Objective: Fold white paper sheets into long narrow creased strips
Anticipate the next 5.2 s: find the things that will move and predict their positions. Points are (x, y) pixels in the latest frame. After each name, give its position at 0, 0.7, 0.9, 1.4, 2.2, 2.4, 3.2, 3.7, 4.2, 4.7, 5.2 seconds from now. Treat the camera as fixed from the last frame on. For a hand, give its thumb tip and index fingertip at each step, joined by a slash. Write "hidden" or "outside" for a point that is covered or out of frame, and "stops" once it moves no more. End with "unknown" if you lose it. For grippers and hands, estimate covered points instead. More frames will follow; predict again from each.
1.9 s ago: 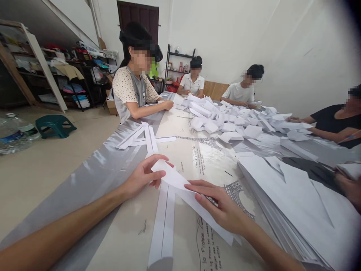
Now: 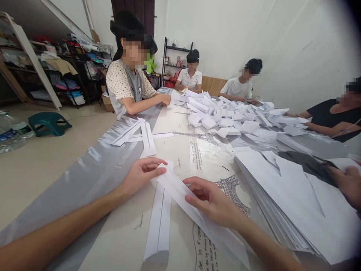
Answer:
white paper strip: (193, 209) (195, 219) (196, 222) (197, 228) (191, 167) (200, 175) (202, 178) (205, 176) (204, 176) stops
left hand: (167, 169)/(167, 166) (170, 179)/(169, 179) (170, 179)/(167, 179) (167, 194)/(168, 195) (174, 176)/(168, 183) (181, 185)/(177, 192) (179, 190)/(164, 196) (177, 189)/(164, 198) stops
right hand: (185, 196)/(181, 190) (183, 200)/(185, 207) (184, 202)/(185, 209) (184, 209)/(189, 220) (198, 183)/(190, 169) (186, 183)/(182, 177) (190, 177)/(187, 174) (196, 172)/(193, 170) (199, 171)/(195, 171) (202, 169)/(200, 169) (205, 166)/(204, 168)

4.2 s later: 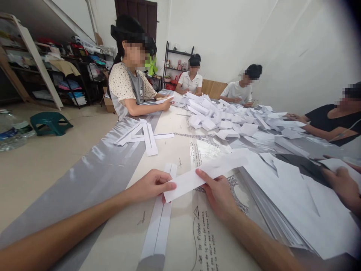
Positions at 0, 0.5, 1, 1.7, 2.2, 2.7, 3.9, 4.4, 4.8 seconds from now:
white paper strip: (204, 175) (203, 175) (203, 174) (197, 180) (188, 186) (187, 190) (184, 191) (180, 196) (178, 196)
left hand: (178, 185)/(166, 195) (178, 185)/(167, 195) (178, 186)/(165, 194) (176, 193)/(172, 197) (177, 195)/(167, 198) (171, 199)/(162, 201) (167, 196)/(161, 198) (168, 205)/(159, 204) (173, 202)/(157, 199)
right hand: (199, 170)/(196, 171) (202, 168)/(200, 169) (205, 166)/(204, 167) (200, 170)/(199, 172) (197, 172)/(200, 160) (217, 171)/(216, 153) (220, 167)/(222, 175) (212, 166)/(208, 170) (211, 163)/(207, 157)

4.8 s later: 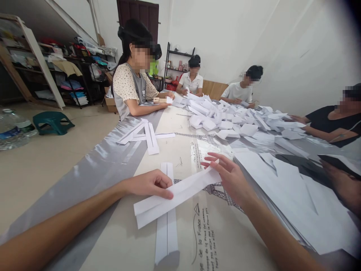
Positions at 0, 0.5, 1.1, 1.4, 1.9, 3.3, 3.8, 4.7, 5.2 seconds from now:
white paper strip: (179, 193) (179, 178) (183, 189) (184, 190) (182, 190) (180, 192) (180, 192) (176, 195) (175, 196)
left hand: (175, 198)/(159, 195) (176, 182)/(167, 187) (179, 196)/(159, 188) (179, 193)/(162, 194) (178, 188)/(165, 195) (177, 187)/(162, 192) (178, 186)/(165, 193) (175, 191)/(162, 195) (177, 190)/(164, 195)
right hand: (212, 161)/(208, 156) (194, 172)/(189, 163) (185, 182)/(183, 181) (184, 181)/(184, 183) (187, 179)/(187, 180) (189, 177)/(194, 184) (189, 175)/(192, 183) (196, 171)/(194, 180) (194, 172)/(196, 182)

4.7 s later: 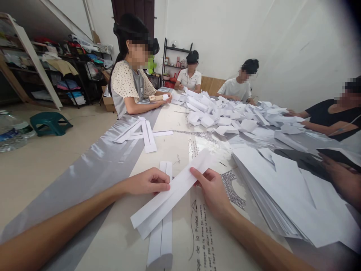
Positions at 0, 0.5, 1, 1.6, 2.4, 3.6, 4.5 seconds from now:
white paper strip: (173, 193) (171, 193) (171, 194) (172, 195) (170, 194) (168, 198) (167, 200)

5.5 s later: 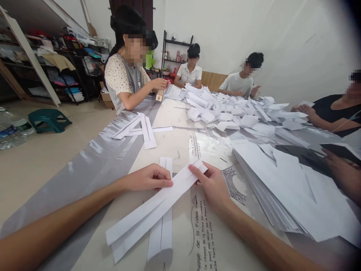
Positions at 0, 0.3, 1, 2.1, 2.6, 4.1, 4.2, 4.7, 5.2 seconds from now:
white paper strip: (161, 204) (164, 202) (163, 200) (154, 207) (152, 206) (165, 178) stops
left hand: (174, 185)/(161, 190) (175, 186)/(163, 191) (175, 186)/(163, 190) (173, 187)/(159, 189) (173, 185)/(158, 188) (161, 175)/(167, 176) (161, 174)/(170, 176) (163, 177)/(178, 174) (162, 177)/(178, 176)
right hand: (190, 165)/(195, 177) (193, 164)/(200, 176) (193, 164)/(198, 176) (189, 166)/(187, 164) (189, 167)/(189, 154) (196, 167)/(200, 175) (196, 167)/(200, 175) (198, 166)/(202, 173) (199, 166)/(202, 170)

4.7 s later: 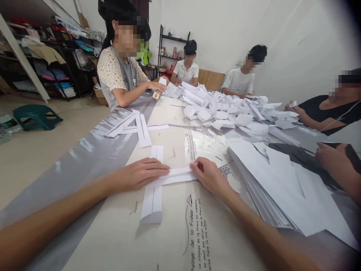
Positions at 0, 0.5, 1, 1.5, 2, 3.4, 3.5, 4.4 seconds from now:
left hand: (158, 176)/(173, 174) (156, 176)/(173, 175) (158, 188)/(177, 175) (158, 189)/(175, 178) (158, 190)/(175, 177) (158, 181)/(172, 179) stops
right hand: (193, 164)/(197, 171) (194, 165)/(197, 169) (194, 164)/(197, 168) (195, 166)/(194, 167) (175, 188)/(168, 171) (185, 179)/(177, 180) (186, 179)/(178, 179) (195, 176)/(191, 182)

